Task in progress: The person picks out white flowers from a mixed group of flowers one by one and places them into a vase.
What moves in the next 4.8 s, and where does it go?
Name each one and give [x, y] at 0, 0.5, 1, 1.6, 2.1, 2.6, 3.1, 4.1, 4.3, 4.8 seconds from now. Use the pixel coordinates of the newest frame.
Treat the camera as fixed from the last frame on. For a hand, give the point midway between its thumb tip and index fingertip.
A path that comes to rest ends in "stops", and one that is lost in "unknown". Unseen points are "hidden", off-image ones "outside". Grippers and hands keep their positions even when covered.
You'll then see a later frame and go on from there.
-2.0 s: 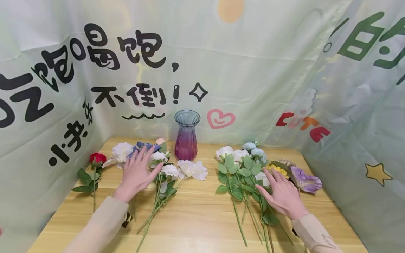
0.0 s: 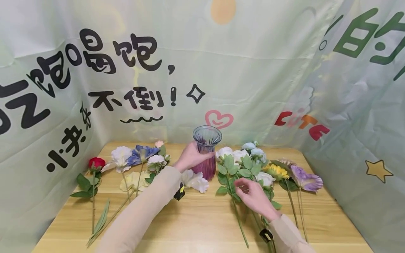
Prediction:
white rose with leafy stem: [229, 184] [229, 184] [228, 183] [228, 182] [228, 181] [227, 181] [227, 179] [229, 113] [228, 98] [232, 88]
left hand: [214, 149] [212, 156] [211, 155] [212, 155] [212, 155] stops
right hand: [238, 188] [234, 187] [231, 193] [229, 192] [232, 188] [230, 192] [229, 189] [230, 123] [229, 109] [228, 99]

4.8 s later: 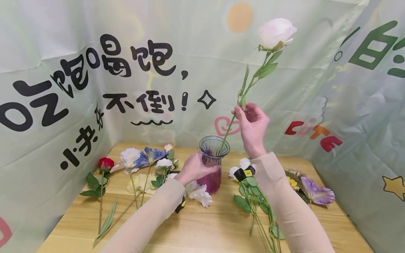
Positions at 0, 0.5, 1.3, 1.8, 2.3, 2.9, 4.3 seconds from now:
white rose with leafy stem: [244, 95] [224, 112] [206, 143] stops
right hand: [241, 105] [224, 127] [227, 140] [239, 146] [246, 167] [256, 188] [256, 222]

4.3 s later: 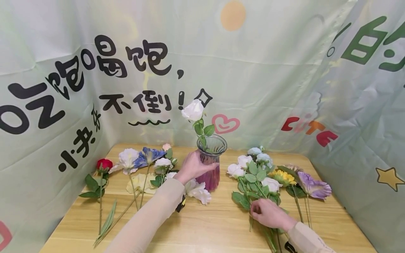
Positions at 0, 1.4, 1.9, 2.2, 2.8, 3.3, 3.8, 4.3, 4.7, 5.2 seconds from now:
white rose with leafy stem: [250, 201] [249, 199] [248, 198] [247, 197] [247, 194] [248, 190] [249, 179] [246, 162] [242, 149] [238, 126]
right hand: [255, 218] [255, 206] [252, 208] [251, 207] [251, 203] [251, 198] [252, 185] [249, 168] [245, 152] [241, 130]

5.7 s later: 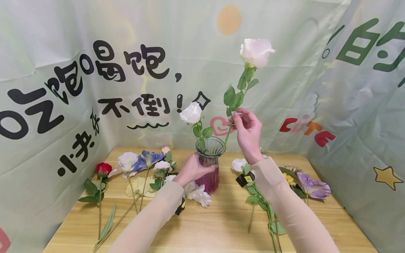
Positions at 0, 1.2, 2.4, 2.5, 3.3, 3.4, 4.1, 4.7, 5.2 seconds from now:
white rose with leafy stem: [234, 110] [219, 124] [212, 147] stops
right hand: [237, 112] [221, 128] [224, 136] [226, 136] [247, 149] [251, 152] [268, 166] [267, 189] [266, 198]

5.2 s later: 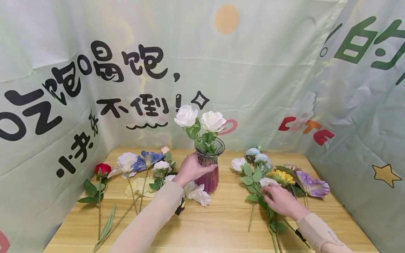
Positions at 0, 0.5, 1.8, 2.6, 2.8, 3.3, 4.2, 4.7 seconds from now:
white rose with leafy stem: [259, 193] [259, 193] [260, 195] [259, 197] [259, 195] [259, 185] [255, 163] [251, 142]
right hand: [266, 197] [265, 201] [270, 203] [266, 203] [265, 202] [265, 193] [259, 167] [254, 148]

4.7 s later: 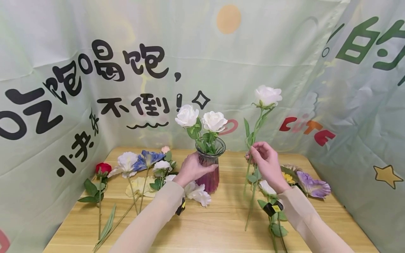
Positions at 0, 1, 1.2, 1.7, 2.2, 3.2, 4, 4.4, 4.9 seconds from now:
white rose with leafy stem: [252, 143] [263, 103] [261, 102] [249, 112] [239, 119] [231, 129] [222, 142] stops
right hand: [255, 148] [265, 107] [261, 108] [249, 115] [241, 122] [231, 135] [234, 152] [236, 158] [241, 165]

